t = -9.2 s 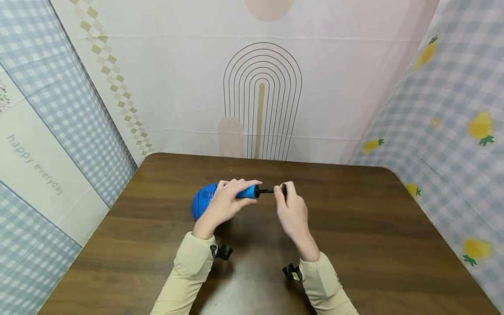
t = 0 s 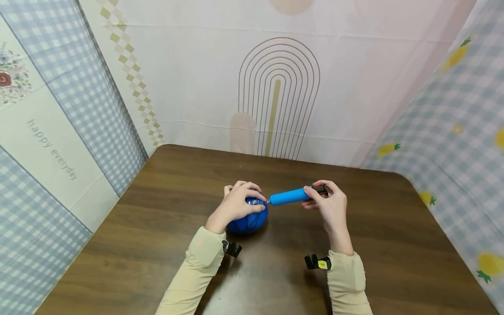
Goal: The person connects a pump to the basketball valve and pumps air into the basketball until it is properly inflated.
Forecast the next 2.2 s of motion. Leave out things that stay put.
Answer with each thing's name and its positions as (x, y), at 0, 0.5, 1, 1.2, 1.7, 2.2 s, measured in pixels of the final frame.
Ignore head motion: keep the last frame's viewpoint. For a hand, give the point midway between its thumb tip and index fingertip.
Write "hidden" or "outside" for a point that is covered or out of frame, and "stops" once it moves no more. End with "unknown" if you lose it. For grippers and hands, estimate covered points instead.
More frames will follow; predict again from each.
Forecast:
small blue basketball: (247, 213) (249, 214) (236, 209) (237, 209) (227, 203) (234, 207)
blue hand pump: (295, 196) (299, 196) (355, 191) (329, 190) (311, 207) (314, 216)
left hand: (267, 204) (269, 206) (249, 195) (248, 193) (226, 181) (238, 184)
right hand: (310, 186) (313, 186) (368, 184) (345, 185) (322, 204) (323, 217)

